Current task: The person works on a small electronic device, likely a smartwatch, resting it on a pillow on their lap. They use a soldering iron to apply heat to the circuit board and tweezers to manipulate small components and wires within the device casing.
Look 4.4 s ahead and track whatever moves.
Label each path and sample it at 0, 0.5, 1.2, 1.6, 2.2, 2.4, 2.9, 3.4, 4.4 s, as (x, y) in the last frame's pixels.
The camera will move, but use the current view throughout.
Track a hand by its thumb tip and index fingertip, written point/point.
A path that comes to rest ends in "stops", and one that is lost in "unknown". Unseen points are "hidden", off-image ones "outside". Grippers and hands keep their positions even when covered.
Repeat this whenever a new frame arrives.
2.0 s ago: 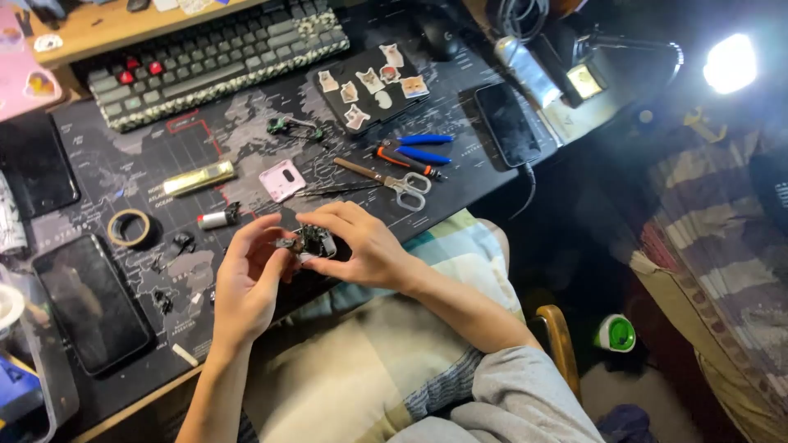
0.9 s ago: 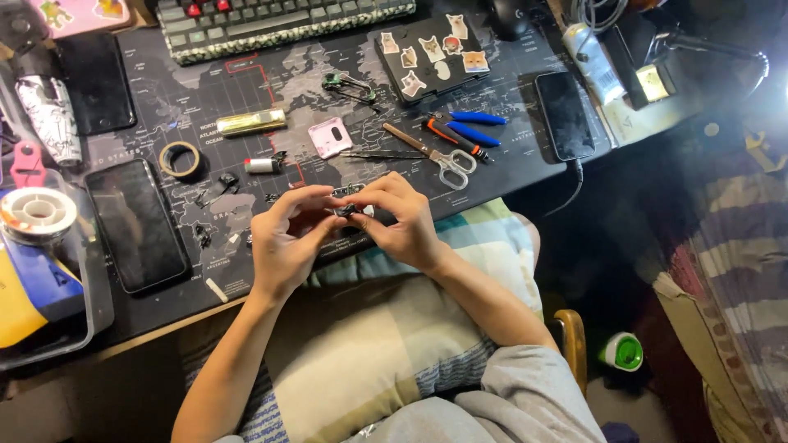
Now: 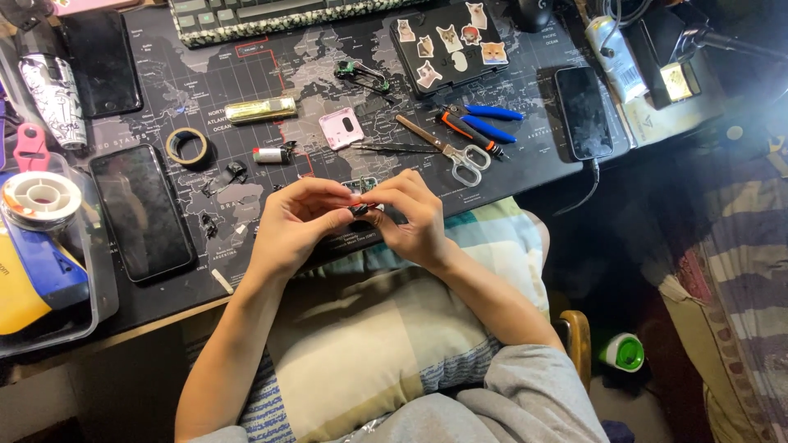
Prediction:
left hand: (358, 213)/(350, 189) (345, 204)/(355, 209) (348, 209)/(355, 208) (351, 213)/(364, 210) (343, 204)/(348, 202) (343, 203)/(348, 201) (340, 201)/(351, 198) (344, 201)/(349, 199) (351, 207)/(345, 195)

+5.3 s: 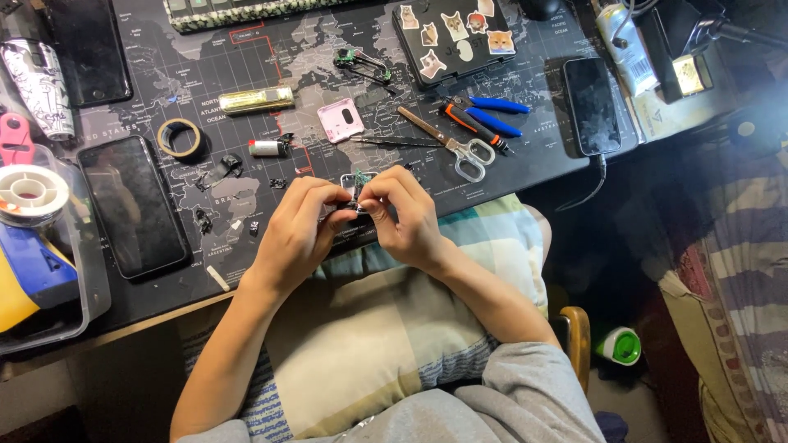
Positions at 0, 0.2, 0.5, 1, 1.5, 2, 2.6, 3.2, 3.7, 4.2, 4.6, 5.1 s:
left hand: (355, 207)/(346, 195) (355, 207)/(346, 195) (358, 208)/(348, 195) (349, 212)/(341, 200) (347, 206)/(348, 198) (348, 205)/(351, 194) (348, 205)/(351, 195) (346, 201)/(351, 191) (337, 196)/(339, 172) (330, 193)/(340, 174) (341, 199)/(338, 162) (342, 188)/(350, 171)
right hand: (363, 195)/(360, 201) (363, 197)/(360, 203) (365, 192)/(362, 198) (362, 200)/(363, 203) (362, 202)/(360, 203) (363, 199)/(361, 200) (365, 190)/(364, 196) (365, 201)/(352, 200) (346, 210)/(364, 155) (352, 207)/(353, 162) (352, 213)/(354, 167) (354, 213)/(354, 166)

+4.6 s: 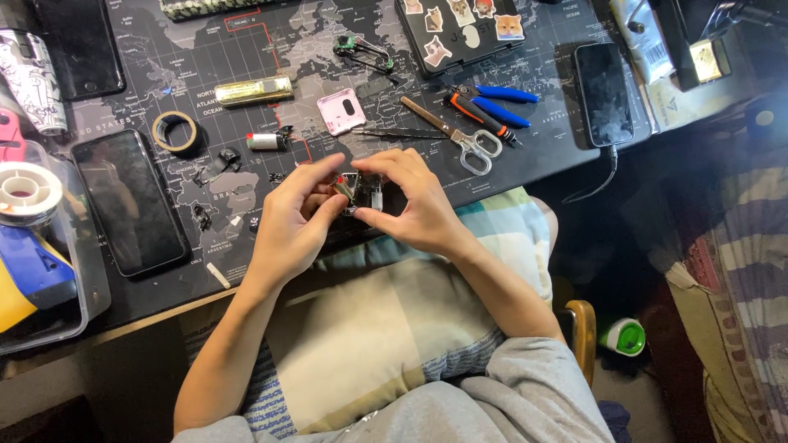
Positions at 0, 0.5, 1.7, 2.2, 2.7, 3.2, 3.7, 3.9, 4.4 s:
left hand: (341, 196)/(338, 157) (343, 184)/(351, 166) (341, 194)/(344, 177) (341, 191)/(339, 166) (341, 188)/(337, 163) (344, 191)/(339, 164) (346, 199)/(338, 167) (346, 200)/(336, 167) (341, 195)/(330, 162)

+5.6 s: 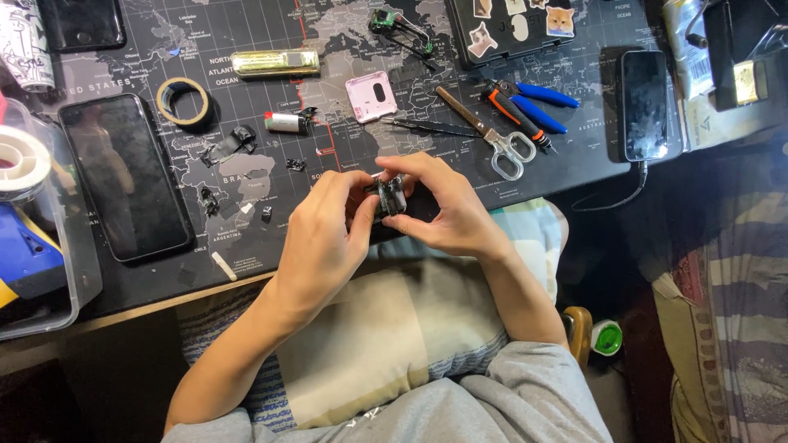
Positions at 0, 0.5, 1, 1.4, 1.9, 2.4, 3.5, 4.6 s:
left hand: (371, 194)/(371, 181) (364, 192)/(364, 180) (364, 186)/(370, 176) (359, 200)/(358, 187) (360, 214)/(353, 171) (351, 209)/(354, 185) (361, 202)/(360, 203) (369, 204)/(364, 199)
right hand: (384, 217)/(380, 160) (382, 218)/(377, 163) (378, 215)/(372, 162) (385, 213)/(373, 166) (381, 210)/(389, 166) (396, 202)/(404, 171) (389, 200)/(393, 166) (392, 197)/(398, 166)

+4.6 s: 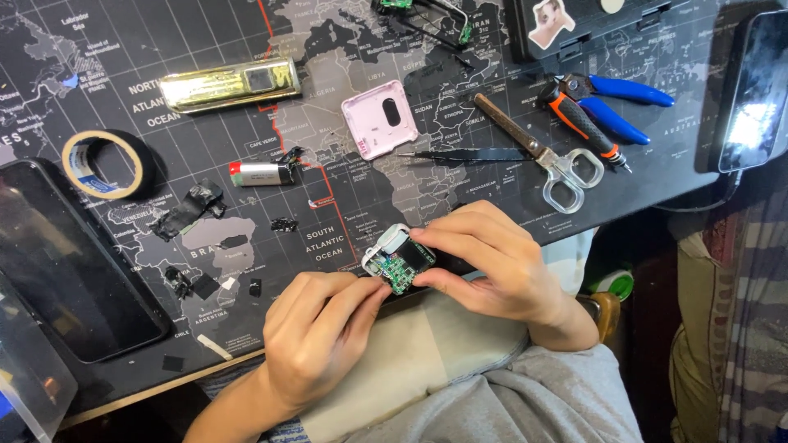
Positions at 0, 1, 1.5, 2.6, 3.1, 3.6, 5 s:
small white-cased electronic device with green circuit board: (398, 258) (398, 266) (399, 273) (405, 266) (403, 270) (403, 273) (406, 279)
left hand: (382, 285)/(376, 283) (402, 306)/(369, 268) (400, 295)/(405, 242) (400, 299)/(391, 247) (396, 302)/(389, 251) (398, 301)/(391, 253) (400, 300)/(399, 250)
right hand: (412, 277)/(418, 236) (402, 283)/(416, 247) (410, 279)/(423, 243) (529, 442)/(524, 442) (417, 286)/(416, 250) (409, 293)/(418, 249) (414, 314)/(421, 267)

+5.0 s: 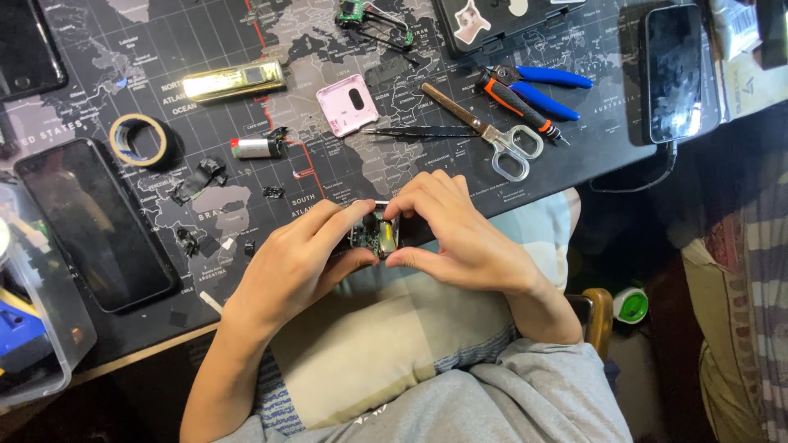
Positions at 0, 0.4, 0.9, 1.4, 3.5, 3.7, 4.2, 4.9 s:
small white-cased electronic device with green circuit board: (376, 231) (375, 229) (373, 228) (369, 225) (388, 234) (386, 231) (388, 224) (391, 222)
black soldering iron: hidden hidden hidden hidden hidden (654, 185) (501, 178) (496, 182)
left hand: (372, 252)/(367, 205) (367, 258)/(353, 228) (364, 249)/(361, 252) (364, 246)/(365, 251) (397, 262)/(364, 244) (391, 259)/(364, 250) (390, 247)/(367, 239) (390, 245)/(372, 236)
right hand: (383, 262)/(388, 222) (381, 264)/(387, 219) (379, 264)/(378, 208) (386, 243)/(382, 202) outside (693, 206)/(691, 178) (521, 170)/(522, 170) (518, 170)/(514, 171)

